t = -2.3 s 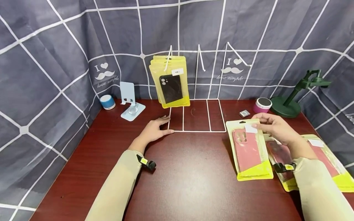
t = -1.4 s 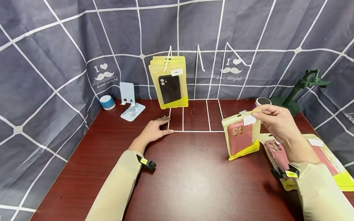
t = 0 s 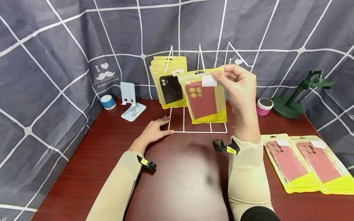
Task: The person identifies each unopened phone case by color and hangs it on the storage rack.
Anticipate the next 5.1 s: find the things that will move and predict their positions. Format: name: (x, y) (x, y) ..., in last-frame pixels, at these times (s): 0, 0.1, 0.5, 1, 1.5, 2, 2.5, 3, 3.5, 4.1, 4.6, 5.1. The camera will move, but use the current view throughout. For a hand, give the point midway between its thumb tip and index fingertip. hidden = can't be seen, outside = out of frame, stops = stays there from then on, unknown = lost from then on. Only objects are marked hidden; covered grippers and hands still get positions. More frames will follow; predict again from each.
pink phone case in yellow pouch: (204, 97) (204, 96) (209, 95) (205, 90) (198, 90) (205, 84) (203, 81) stops
right hand: (217, 73) (218, 72) (221, 72) (218, 72) (204, 89) (210, 81) (211, 79) (211, 80) (215, 75) (218, 75) (223, 79) (232, 87)

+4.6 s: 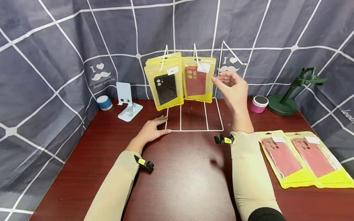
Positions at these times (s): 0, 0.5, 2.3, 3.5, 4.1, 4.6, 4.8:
pink phone case in yellow pouch: (283, 158) (283, 158) (267, 150) (257, 137) (246, 117) (222, 99) (213, 93)
right hand: (218, 77) (227, 85) (260, 135) (256, 121) (252, 105) (230, 87) (222, 81)

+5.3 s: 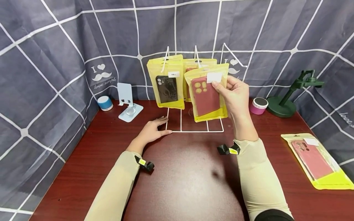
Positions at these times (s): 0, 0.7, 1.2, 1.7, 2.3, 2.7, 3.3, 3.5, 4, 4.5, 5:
pink phone case in yellow pouch: (208, 93) (206, 95) (206, 95) (206, 96) (207, 95) (204, 93) (200, 87) (200, 86) stops
right hand: (215, 80) (213, 82) (209, 84) (210, 82) (211, 81) (209, 78) (208, 75) (209, 74) (209, 75) (210, 76) (212, 75)

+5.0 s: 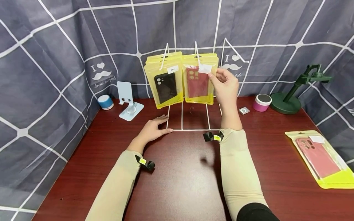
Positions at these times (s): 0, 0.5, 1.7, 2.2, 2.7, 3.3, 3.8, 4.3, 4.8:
pink phone case in yellow pouch: (320, 158) (320, 158) (320, 158) (320, 158) (314, 155) (308, 152) (294, 150) (290, 139) (286, 121)
right hand: (212, 72) (219, 68) (252, 97) (290, 125) unknown

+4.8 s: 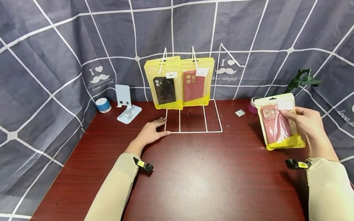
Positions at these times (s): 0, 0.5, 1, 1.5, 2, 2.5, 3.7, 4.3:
pink phone case in yellow pouch: (279, 122) (279, 119) (275, 117) (241, 112) (205, 96) (206, 96) (199, 88) (198, 88)
right hand: (284, 112) (285, 108) (281, 106) (247, 101) (209, 85) (210, 85) (208, 81) (221, 76)

